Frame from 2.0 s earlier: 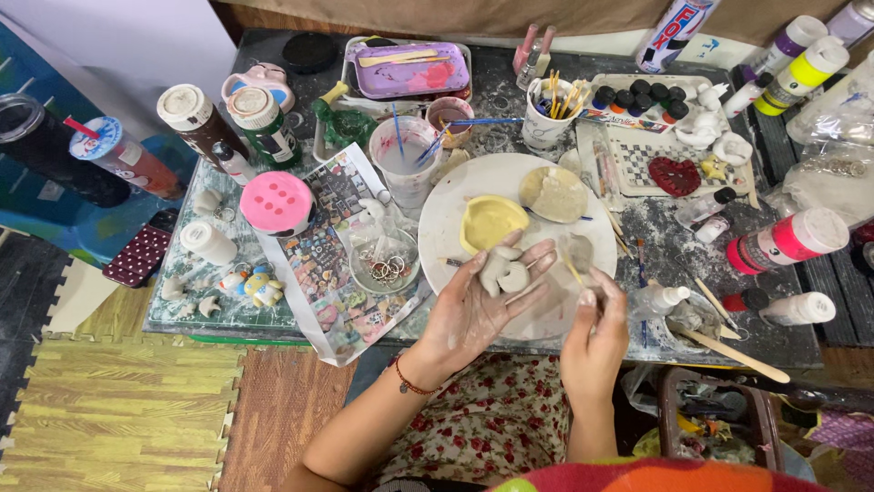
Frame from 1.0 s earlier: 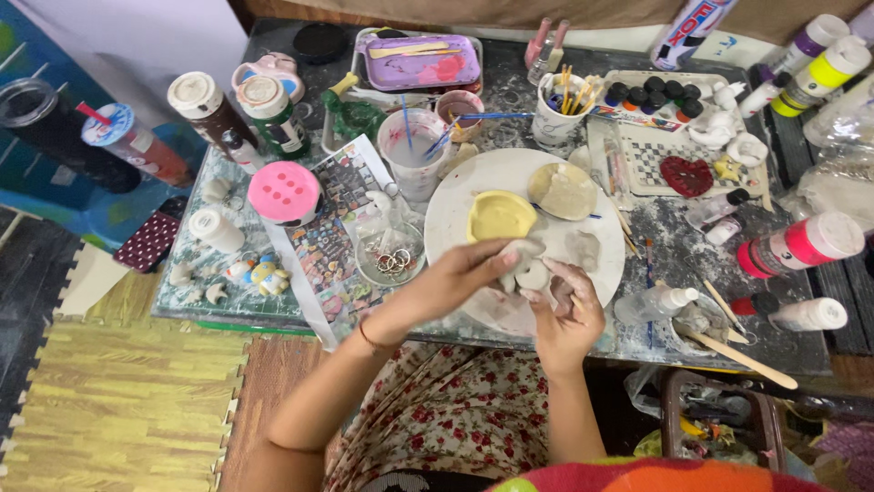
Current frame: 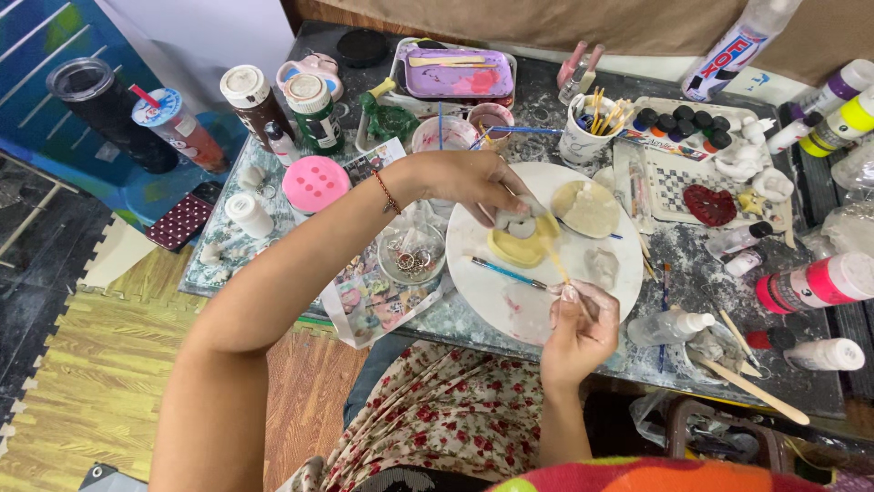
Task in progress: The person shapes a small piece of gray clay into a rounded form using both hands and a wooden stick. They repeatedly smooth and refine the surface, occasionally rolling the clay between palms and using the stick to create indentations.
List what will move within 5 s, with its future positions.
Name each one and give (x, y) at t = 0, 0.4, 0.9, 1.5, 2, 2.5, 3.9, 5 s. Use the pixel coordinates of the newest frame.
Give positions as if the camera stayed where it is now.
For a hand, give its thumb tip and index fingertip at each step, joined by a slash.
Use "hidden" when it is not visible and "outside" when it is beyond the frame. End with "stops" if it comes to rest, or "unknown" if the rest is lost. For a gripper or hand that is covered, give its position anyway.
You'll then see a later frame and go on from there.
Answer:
gray clay figure: (515, 217) (517, 216) (517, 222) (505, 217) (491, 221) (490, 223) (533, 243) (522, 239)
thin wooden sculpting stick: (557, 261) (555, 265) (555, 249) (557, 262) (564, 288) (552, 257) (559, 244) (572, 261)
left hand: (523, 212)/(533, 211) (530, 175)/(525, 212) (530, 173)/(523, 215) (514, 191)/(514, 209) (491, 196)/(499, 213) (492, 217)/(501, 212) (506, 244)/(510, 237) (509, 226)/(511, 225)
right hand: (569, 291)/(577, 283) (560, 290)/(570, 291) (558, 282)/(565, 265) (532, 287)/(560, 258) (568, 294)/(572, 287) (553, 276)/(563, 262) (532, 249)/(542, 231) (547, 269)/(546, 265)

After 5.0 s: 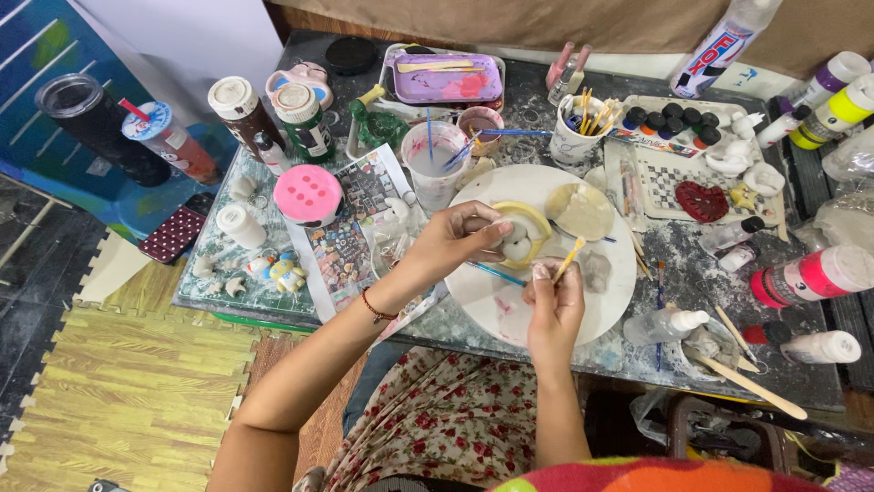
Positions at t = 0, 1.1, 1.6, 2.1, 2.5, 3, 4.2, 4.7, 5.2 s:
gray clay figure: (515, 242) (505, 246) (508, 257) (515, 264) (515, 273) (519, 279) (508, 268) (507, 285) (513, 292)
thin wooden sculpting stick: (565, 262) (568, 265) (568, 259) (585, 271) (582, 294) (577, 325) hidden (588, 282) (579, 302)
left hand: (502, 229)/(504, 228) (493, 235)/(508, 230) (502, 250)/(511, 240) (511, 262)/(520, 246) (511, 265)/(521, 259) (511, 275)/(522, 263) (507, 265)/(516, 250) (514, 279)/(533, 268) (517, 290)/(530, 275)
right hand: (540, 271)/(540, 267) (545, 270)/(543, 252) (527, 260)/(531, 250) (536, 268)/(536, 263) (542, 281)/(554, 269) (543, 281)/(553, 276) (532, 280)/(545, 268) (523, 305)/(547, 262) (522, 313)/(537, 270)

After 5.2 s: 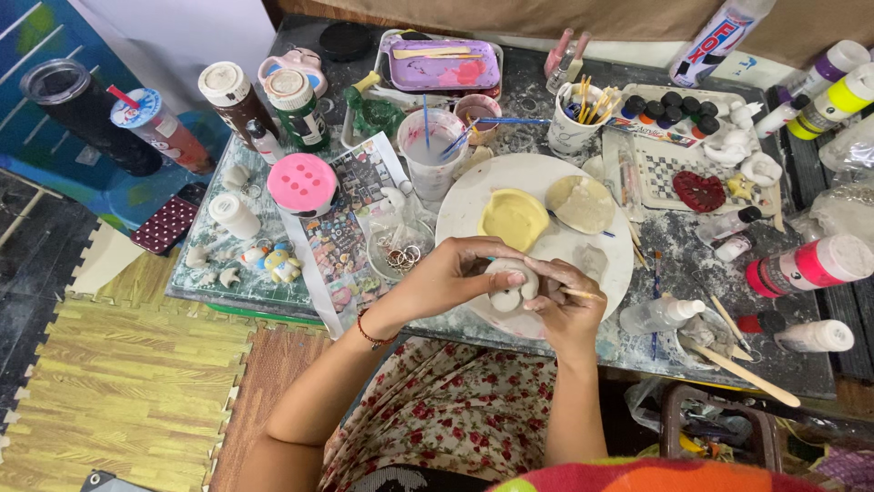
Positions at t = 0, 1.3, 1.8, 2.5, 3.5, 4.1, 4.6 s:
gray clay figure: (512, 283) (508, 257) (518, 254) (522, 238) (520, 256) (515, 264) (512, 270)
thin wooden sculpting stick: (579, 292) (584, 267) (607, 260) (595, 252) (565, 263) (552, 289) (554, 295)
left hand: (516, 282)/(529, 266) (513, 249)/(513, 230) (511, 259)/(522, 224) (513, 268)/(519, 208) (488, 276)/(513, 230) (488, 276)/(508, 243) (489, 290)/(508, 251)
right hand: (522, 304)/(537, 261) (541, 267)/(541, 240) (582, 260)/(564, 234) (576, 251)/(552, 236) (519, 259)/(532, 243) (513, 267)/(519, 248) (512, 274)/(512, 257)

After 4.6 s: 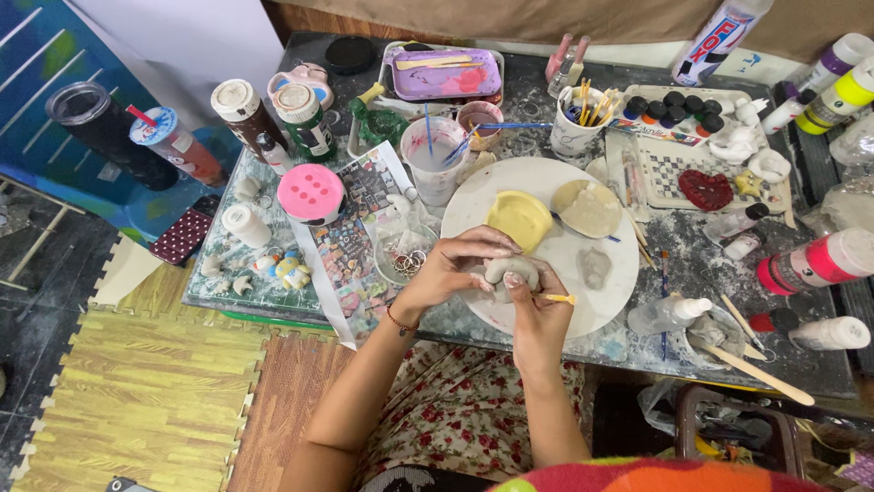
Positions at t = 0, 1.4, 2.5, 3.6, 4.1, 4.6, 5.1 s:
gray clay figure: (512, 273) (525, 271) (522, 260) (523, 267) (529, 265) (522, 273) (521, 281)
thin wooden sculpting stick: (554, 298) (576, 281) (581, 289) (583, 294) (582, 300) (588, 308) (579, 317)
left hand: (490, 294)/(508, 255) (502, 281)/(520, 246) (496, 261)/(515, 247) (507, 268)/(511, 241) (513, 281)/(508, 239) (517, 304)/(518, 248) (519, 314)/(516, 254)
right hand: (513, 277)/(513, 261) (530, 268)/(519, 255) (542, 274)/(548, 250) (544, 273)/(549, 255) (552, 271)/(556, 254) (565, 277)/(554, 256) (558, 287)/(545, 267)

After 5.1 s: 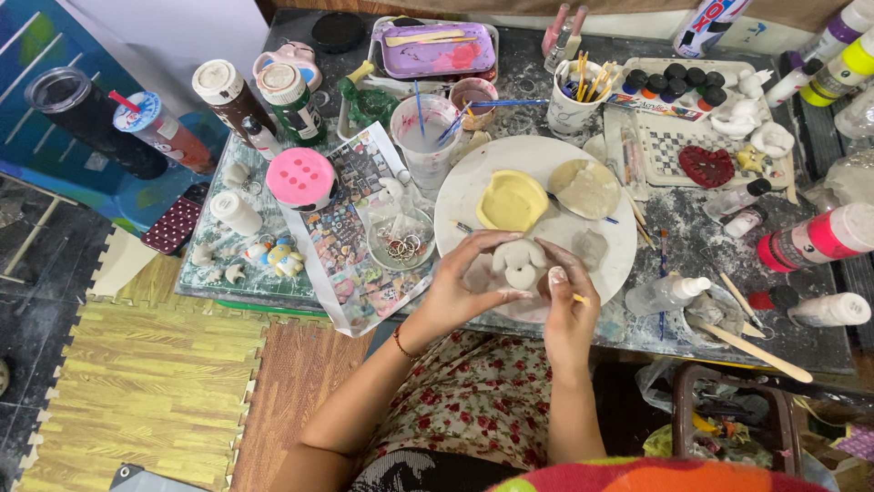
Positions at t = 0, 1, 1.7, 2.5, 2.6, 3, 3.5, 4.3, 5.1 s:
gray clay figure: (519, 262) (514, 287) (518, 288) (524, 289) (524, 286) (527, 288) (544, 295) stops
thin wooden sculpting stick: (579, 298) (541, 330) (544, 341) (550, 346) (549, 345) (548, 343) (567, 346) (590, 339) (596, 350)
left hand: (517, 297)/(513, 235) (493, 274)/(548, 251) (533, 309)/(539, 245) (539, 301)/(543, 261) (538, 298)/(545, 262) (539, 294)/(549, 272) (532, 308)/(542, 264) (535, 305)/(530, 279) (544, 323)/(542, 263)
right hand: (557, 268)/(544, 248) (496, 312)/(525, 258) (518, 315)/(534, 259) (525, 313)/(537, 267) (524, 315)/(536, 268) (520, 315)/(540, 262) (525, 320)/(553, 262) (557, 292)/(563, 273) (572, 292)/(565, 280)

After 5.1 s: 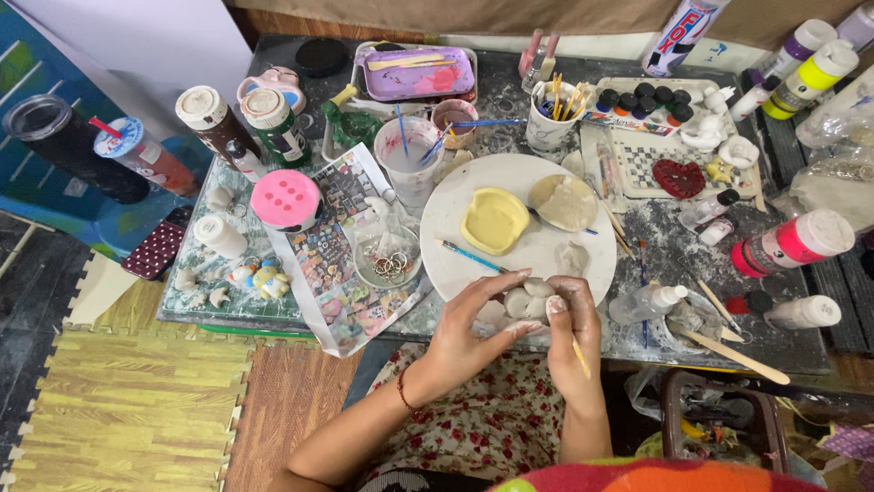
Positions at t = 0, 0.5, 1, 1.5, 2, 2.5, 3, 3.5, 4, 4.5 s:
gray clay figure: (529, 302) (530, 291) (531, 303) (544, 298) (540, 291) (528, 278) (530, 287) (528, 299) (567, 197) (527, 169)
thin wooden sculpting stick: (579, 355) (571, 352) (585, 366) (589, 366) (576, 350) (573, 323) (588, 335) (589, 341) (609, 187) (554, 143)
left hand: (528, 331)/(523, 272) (517, 307)/(521, 275) (500, 315)/(518, 300) (524, 334)/(520, 272) (522, 315)/(523, 275) (513, 300)/(511, 270) (519, 314)/(509, 271) (513, 323)/(515, 290) (459, 216)/(454, 180) (498, 169)/(501, 125)
right hand: (553, 299)/(546, 288) (544, 300)/(545, 280) (571, 315)/(541, 280) (573, 297)/(568, 274) (563, 289)/(557, 277) (541, 285)/(540, 274) (550, 284)/(532, 278) (550, 294)/(535, 280) (585, 202)/(583, 190) (546, 149)/(540, 137)

